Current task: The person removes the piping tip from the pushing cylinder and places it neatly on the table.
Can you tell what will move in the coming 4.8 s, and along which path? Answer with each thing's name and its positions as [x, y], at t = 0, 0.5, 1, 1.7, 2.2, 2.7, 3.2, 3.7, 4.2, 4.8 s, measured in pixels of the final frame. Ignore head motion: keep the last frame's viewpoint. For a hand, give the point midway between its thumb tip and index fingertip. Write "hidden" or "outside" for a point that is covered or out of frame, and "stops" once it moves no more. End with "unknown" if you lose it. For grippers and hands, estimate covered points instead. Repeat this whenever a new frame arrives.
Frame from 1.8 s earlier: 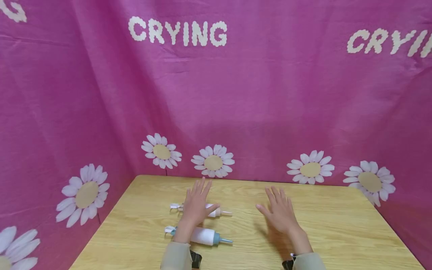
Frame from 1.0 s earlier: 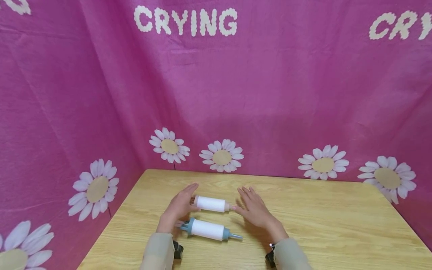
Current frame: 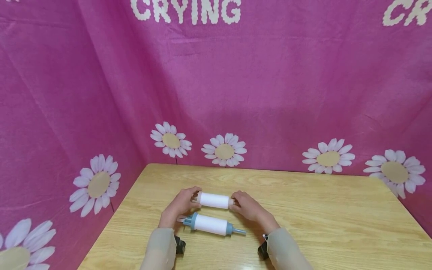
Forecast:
white piping cylinder with pink handle: [214, 200] [217, 198] [223, 198] [255, 201] [266, 203] [266, 204] [265, 204] [263, 204] stops
pink screw ring: [231, 202] [234, 200] [242, 199] [273, 200] [283, 203] [283, 204] [282, 204] stops
thin pink piping tip: hidden hidden [249, 200] [280, 202] [291, 204] stops
left hand: [206, 195] [208, 192] [214, 191] [241, 193] [250, 195] [251, 195] [250, 196] [248, 196] stops
right hand: [233, 201] [235, 197] [242, 196] [272, 197] [282, 199] [286, 198] [281, 202] stops

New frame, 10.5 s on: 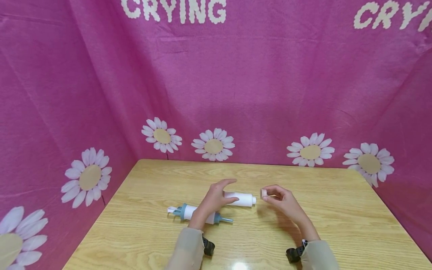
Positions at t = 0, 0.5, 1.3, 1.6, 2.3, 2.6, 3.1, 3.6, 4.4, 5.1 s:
pink screw ring: [263, 194] [256, 195] [251, 196] [247, 194] [248, 197] [249, 197] [250, 199] [249, 198] [250, 199] [259, 199]
thin pink piping tip: [271, 196] [264, 197] [257, 196] [255, 197] [255, 198] [254, 199] [251, 201] [246, 198] [245, 199] [242, 196]
left hand: [239, 187] [250, 193] [250, 194] [247, 191] [248, 194] [248, 195] [248, 195] [248, 194] [246, 196] [242, 194]
right hand: [263, 190] [257, 193] [257, 191] [260, 193] [259, 197] [257, 197] [256, 197] [252, 193] [251, 196] [259, 196]

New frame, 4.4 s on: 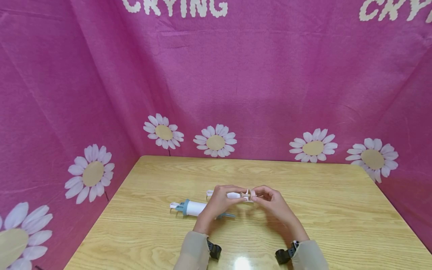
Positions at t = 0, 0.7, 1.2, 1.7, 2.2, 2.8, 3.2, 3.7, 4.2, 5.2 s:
pink screw ring: [252, 195] [261, 195] [276, 196] [291, 197] [304, 198] [315, 201] [313, 199] [313, 199] [314, 202] [314, 203]
thin pink piping tip: [247, 195] [244, 193] [252, 193] [265, 195] [274, 196] [282, 197] [282, 197] [283, 198] [283, 199] [286, 201]
left hand: [248, 192] [244, 190] [252, 191] [265, 192] [274, 193] [282, 194] [282, 195] [284, 196] [284, 197] [290, 200]
right hand: [253, 193] [261, 192] [275, 193] [290, 194] [302, 196] [313, 198] [311, 196] [312, 195] [311, 199] [310, 200]

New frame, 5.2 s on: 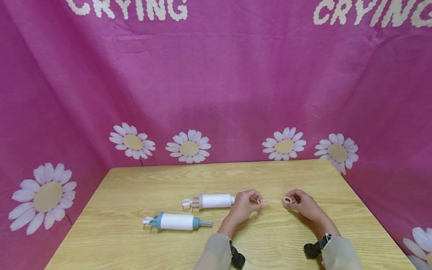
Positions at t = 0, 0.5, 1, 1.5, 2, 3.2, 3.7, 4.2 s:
left hand: [264, 200] [262, 201] [260, 201] [260, 201] [260, 194] [205, 196] [175, 206] [170, 217]
right hand: [285, 198] [284, 198] [284, 198] [284, 198] [285, 193] [227, 201] [205, 215] [197, 221]

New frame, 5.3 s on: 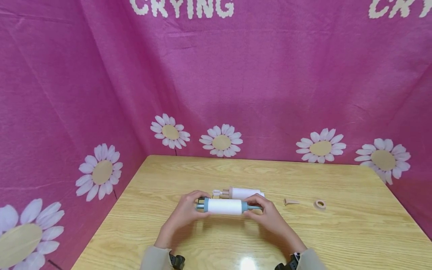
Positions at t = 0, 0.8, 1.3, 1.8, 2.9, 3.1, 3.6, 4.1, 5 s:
white piping cylinder with blue handle: [225, 206] [259, 207] [261, 208] [259, 207] [256, 207] [255, 206] [252, 205] stops
left hand: [215, 202] [246, 203] [249, 203] [247, 202] [244, 202] [243, 202] stops
right hand: [244, 204] [278, 205] [281, 205] [280, 206] [278, 204] [276, 204] [275, 198] [273, 203] [273, 205]

